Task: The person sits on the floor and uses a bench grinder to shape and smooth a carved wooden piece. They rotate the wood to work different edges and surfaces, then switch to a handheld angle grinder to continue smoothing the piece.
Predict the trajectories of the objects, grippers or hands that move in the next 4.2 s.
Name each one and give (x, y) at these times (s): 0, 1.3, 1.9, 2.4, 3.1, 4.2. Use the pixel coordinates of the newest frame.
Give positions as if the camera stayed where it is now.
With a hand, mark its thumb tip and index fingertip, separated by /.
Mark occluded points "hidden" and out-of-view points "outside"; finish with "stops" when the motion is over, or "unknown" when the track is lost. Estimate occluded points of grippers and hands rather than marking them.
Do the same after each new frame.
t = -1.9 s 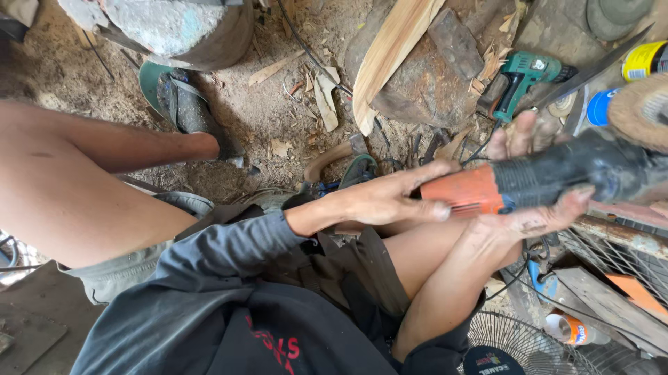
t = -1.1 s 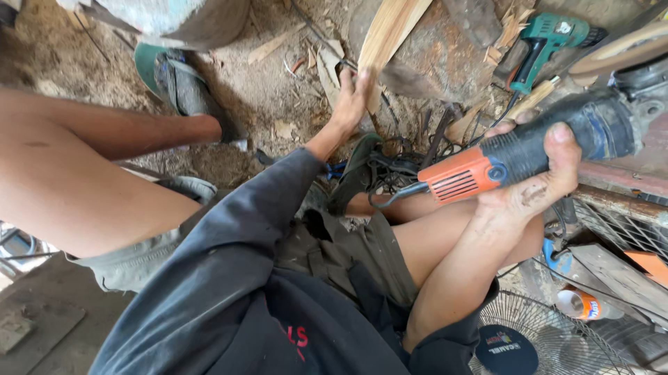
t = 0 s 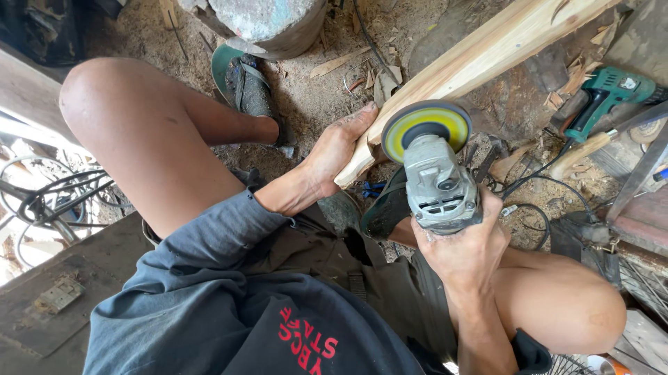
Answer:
orange and grey angle grinder: (441, 193) (457, 189) (438, 192) (611, 218) (589, 205) (396, 175)
long carved wooden piece: (496, 52) (489, 59) (500, 68) (505, 62) outside (314, 302)
left hand: (367, 107)/(392, 121) (376, 107)/(402, 120) (379, 112)/(401, 116) (379, 106)/(409, 131) (252, 190)/(273, 83) (282, 160)/(275, 161)
right hand: (416, 209)/(471, 186) (425, 203)/(485, 181) (415, 205)/(469, 181) (545, 202)/(638, 206) (521, 209)/(602, 190) (381, 210)/(435, 169)

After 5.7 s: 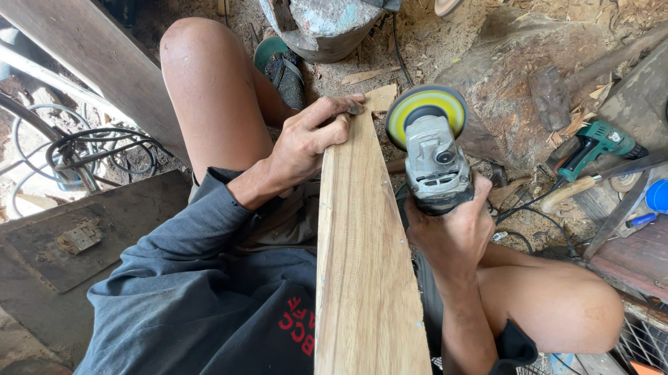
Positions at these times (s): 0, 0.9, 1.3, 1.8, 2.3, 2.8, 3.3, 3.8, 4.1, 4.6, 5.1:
orange and grey angle grinder: (437, 172) (445, 172) (442, 165) (445, 166) (454, 164) (449, 153) (487, 156) (585, 188) (591, 218) (533, 184) (529, 181)
long carved wooden piece: (365, 250) (360, 249) (366, 247) (370, 239) (370, 238) (373, 235) (389, 241) (486, 56) (558, 58) (531, 48) (546, 65)
left hand: (353, 140)/(335, 135) (353, 134)/(342, 131) (355, 138)/(346, 135) (359, 133)/(348, 133) (356, 128)/(349, 134) (359, 124)/(352, 132) (353, 125)/(353, 127) (408, 144)/(410, 129) (488, 128)/(494, 104) (498, 108)/(507, 81) (499, 115)/(510, 85)
right hand: (412, 188)/(464, 172) (417, 187)/(467, 171) (412, 181)/(461, 164) (416, 182)/(466, 166) (421, 184)/(471, 169) (415, 178)/(465, 160) (445, 185)/(501, 167) (535, 183)/(585, 170) (537, 211)/(587, 203) (491, 194)/(540, 182) (487, 190)/(535, 177)

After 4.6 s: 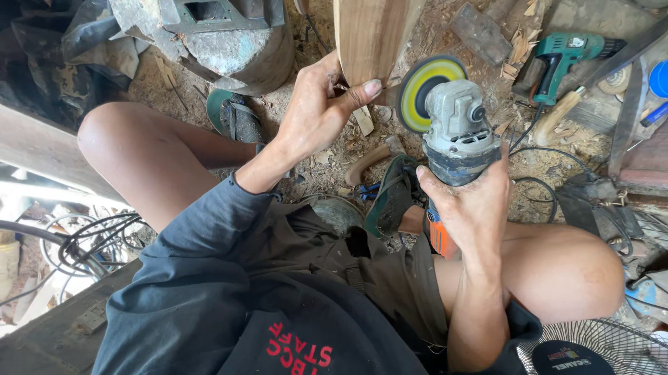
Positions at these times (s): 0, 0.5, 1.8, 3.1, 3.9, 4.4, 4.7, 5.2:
orange and grey angle grinder: (459, 143) (451, 142) (532, 149) (509, 139) (401, 151) (398, 155) (395, 154) (401, 149)
long carved wooden piece: (378, 21) (399, 31) (398, 44) (363, 141) (313, 108) (311, 110) (310, 107) (307, 106)
left hand: (379, 89)/(379, 59) (383, 97)/(379, 63) (376, 94)/(389, 50) (355, 177)/(364, 142) (336, 130)/(329, 109) stops
right hand: (421, 170)/(468, 137) (414, 169)/(459, 136) (483, 165)/(527, 139) (458, 161)/(499, 133) (377, 180)/(419, 150) (374, 180)/(414, 152) (372, 181)/(411, 151) (376, 176)/(420, 147)

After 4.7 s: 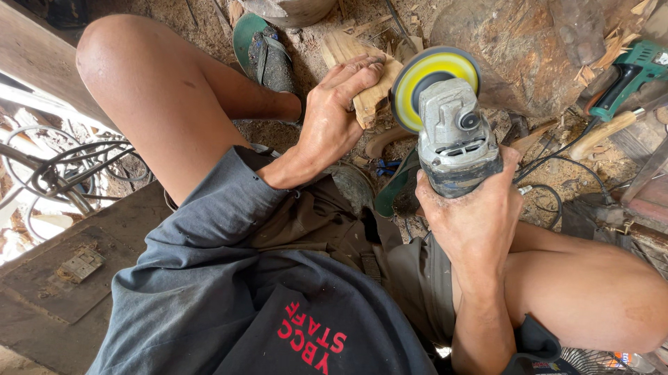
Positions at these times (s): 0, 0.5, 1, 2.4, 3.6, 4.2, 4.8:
orange and grey angle grinder: (457, 148) (467, 143) (460, 143) (499, 138) (482, 139) (500, 139) (484, 135)
long carved wooden piece: (363, 66) (360, 63) (357, 61) (371, 70) (379, 66) stops
left hand: (388, 104)/(383, 72) (388, 104)/(383, 75) (386, 103)/(381, 73) (383, 92)/(378, 62) (361, 93)/(388, 59) (358, 90)/(387, 58) (361, 94)/(386, 65)
right hand: (422, 172)/(478, 149) (428, 168)/(491, 147) (422, 167)/(481, 142) (447, 163)/(506, 143) (437, 171)/(495, 140) (449, 168)/(510, 140) (439, 170)/(498, 138)

